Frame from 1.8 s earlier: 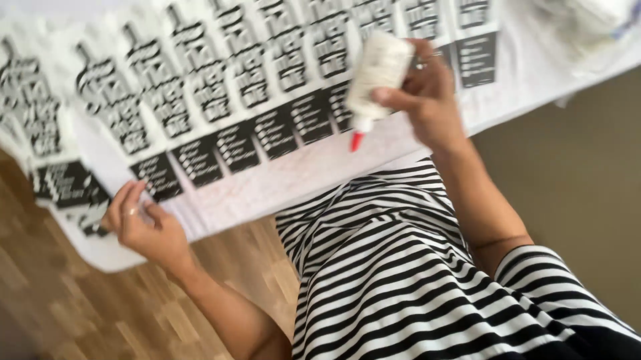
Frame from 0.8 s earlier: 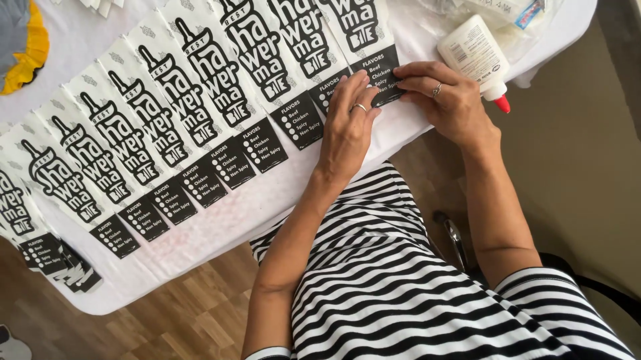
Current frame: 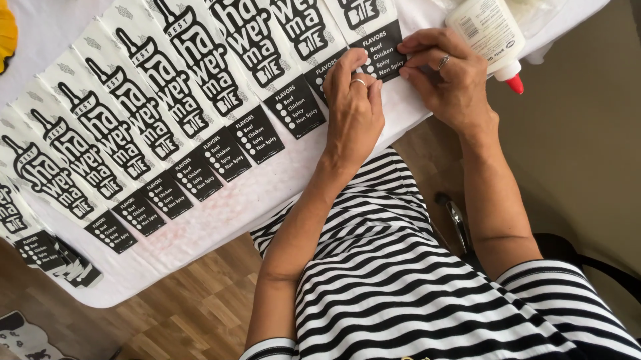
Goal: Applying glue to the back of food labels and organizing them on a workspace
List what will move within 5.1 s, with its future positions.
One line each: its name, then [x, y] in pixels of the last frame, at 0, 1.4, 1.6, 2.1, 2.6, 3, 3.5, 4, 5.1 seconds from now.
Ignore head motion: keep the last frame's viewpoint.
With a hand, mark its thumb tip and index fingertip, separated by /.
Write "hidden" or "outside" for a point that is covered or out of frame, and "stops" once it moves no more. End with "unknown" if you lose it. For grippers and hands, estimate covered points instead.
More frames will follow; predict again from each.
black and white shawarma label: [361, 10] [360, 20] [359, 20] [358, 22] [359, 38] stops
black and white shawarma label: [302, 20] [302, 20] [302, 20] [302, 20] [301, 31] [302, 33] [307, 38] [307, 47] [302, 43]
left hand: [376, 78]/[374, 80] [360, 85]/[374, 66] [388, 75]/[377, 62] [360, 85]/[377, 68] [344, 121]/[333, 109] [334, 115]/[332, 112] [334, 105]/[333, 107] [334, 110]/[328, 104] [328, 107]/[331, 96]
right hand: [401, 63]/[410, 67] [407, 54]/[403, 50] [405, 53]/[401, 49] [411, 54]/[400, 50] [359, 103]/[354, 94] [364, 97]/[360, 97] [358, 89]/[363, 92] [351, 83]/[359, 85] [337, 94]/[353, 82]

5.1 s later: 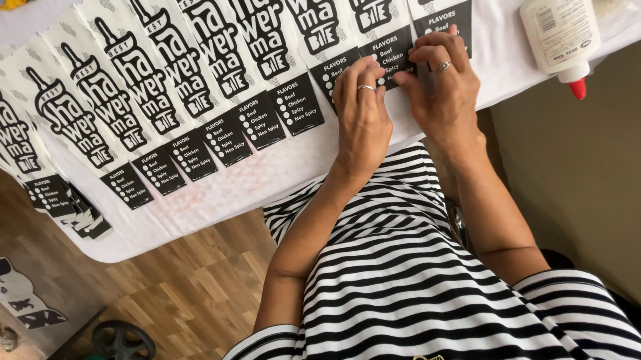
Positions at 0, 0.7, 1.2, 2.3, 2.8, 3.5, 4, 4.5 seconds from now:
black and white shawarma label: [317, 18] [315, 20] [313, 20] [319, 33] stops
left hand: [378, 84]/[385, 73] [338, 117]/[337, 103] [337, 107]/[330, 111] [332, 109]/[320, 96] [336, 105]/[322, 90] [294, 135]/[286, 121] [287, 127]/[287, 127] [286, 123]/[283, 130]
right hand: [395, 70]/[414, 59] [363, 104]/[357, 94] [363, 100]/[360, 94] [361, 88]/[366, 86] [368, 89]/[366, 83] [312, 123]/[305, 116] [315, 114]/[311, 112] [308, 108]/[319, 112]

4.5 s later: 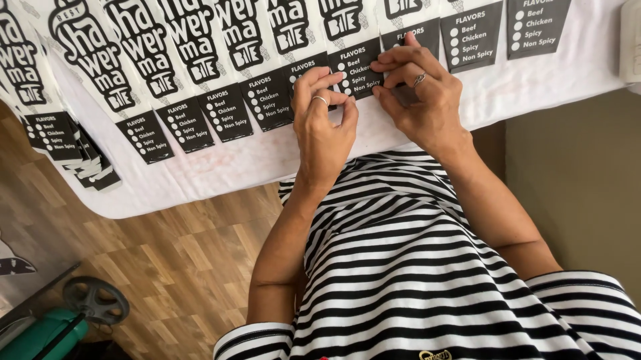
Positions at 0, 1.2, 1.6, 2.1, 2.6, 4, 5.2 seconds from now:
left hand: [342, 96]/[341, 103] [342, 96]/[347, 86] [299, 120]/[301, 111] [300, 117]/[299, 116] [298, 108]/[299, 118] [296, 114]/[295, 104] [254, 124]/[253, 129]
right hand: [374, 83]/[388, 89] [381, 76]/[378, 75] [332, 111]/[322, 100] [332, 108]/[324, 105] [326, 98]/[332, 102] [335, 94]/[322, 95] [279, 113]/[281, 116]

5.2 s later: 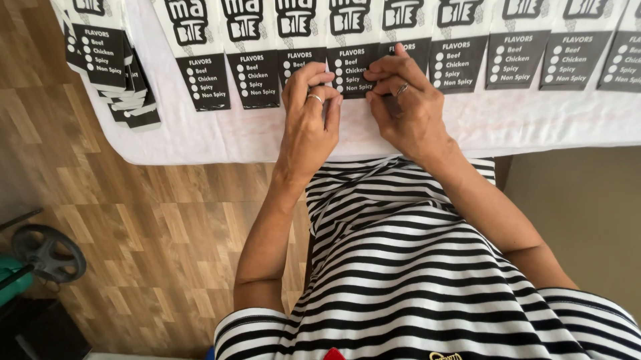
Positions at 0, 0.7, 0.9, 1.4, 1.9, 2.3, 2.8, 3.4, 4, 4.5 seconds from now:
left hand: [337, 94]/[335, 99] [355, 87]/[333, 73] [344, 87]/[331, 75] [335, 95]/[334, 76] [291, 107]/[286, 96] [283, 103]/[284, 105] [287, 97]/[282, 99] [313, 92]/[277, 76] [283, 92]/[273, 81] [244, 111]/[241, 98]
right hand: [371, 88]/[372, 92] [368, 85]/[374, 81] [367, 86]/[378, 84] [374, 86]/[373, 85] [310, 107]/[317, 99] [313, 98]/[316, 100] [314, 91]/[322, 96] [314, 91]/[314, 85] [308, 87]/[317, 82] [287, 104]/[274, 93]

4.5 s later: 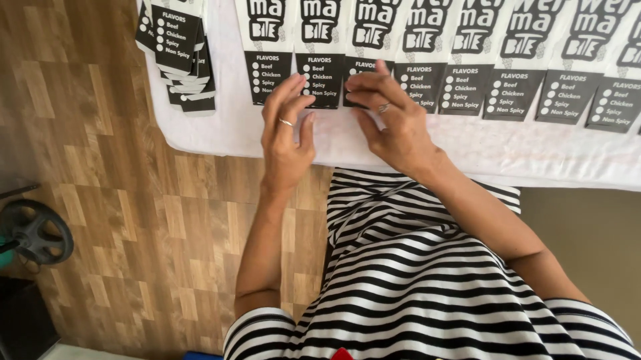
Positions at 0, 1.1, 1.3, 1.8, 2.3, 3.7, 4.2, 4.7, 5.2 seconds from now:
black and white shawarma label: [319, 12] [312, 20] [312, 22] [309, 20] [303, 19] outside stops
black and white shawarma label: [265, 10] [265, 10] [265, 10] [265, 10] [265, 10] [265, 25] [265, 26] [264, 18] [261, 16]
left hand: [310, 109]/[312, 97] [300, 96]/[298, 105] [300, 97]/[296, 104] [295, 101]/[292, 87] [298, 96]/[296, 88] [249, 100]/[250, 109] [258, 99]/[235, 88] [266, 96]/[232, 81] [247, 102]/[231, 83]
right hand: [353, 108]/[346, 96] [330, 97]/[333, 103] [327, 96]/[335, 102] [330, 95]/[329, 89] [329, 95]/[329, 90] [287, 96]/[287, 105] [270, 97]/[273, 85] [296, 99]/[276, 86] [299, 98]/[280, 86]

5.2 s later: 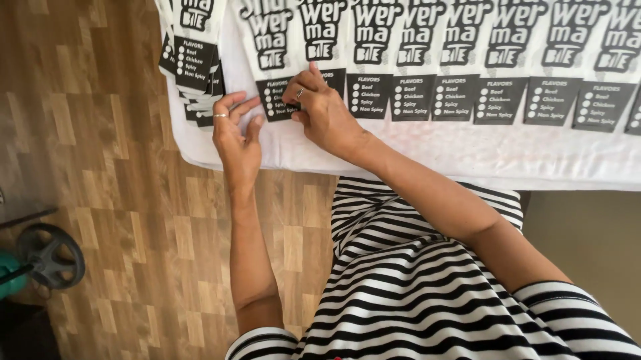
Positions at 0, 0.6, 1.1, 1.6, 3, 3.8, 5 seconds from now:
black and white shawarma label: hidden outside outside outside [536, 29] hidden hidden
black and white shawarma label: [269, 42] [277, 37] [277, 37] [274, 31] [444, 29] hidden hidden
bunch of shawarma labels: hidden hidden hidden hidden [463, 37] [484, 43] [467, 39]
left hand: [257, 117]/[243, 99] [353, 167]/[354, 157] [335, 168]/[346, 164] [300, 60]/[266, 30] [431, 40]/[388, 18] [468, 58]/[435, 32] [425, 58]/[438, 25]
right hand: [304, 112]/[287, 101] [385, 165]/[369, 156] [493, 178]/[466, 165] [627, 67]/outside [572, 38]/[587, 19] [490, 58]/[498, 43] [505, 125]/[578, 20]

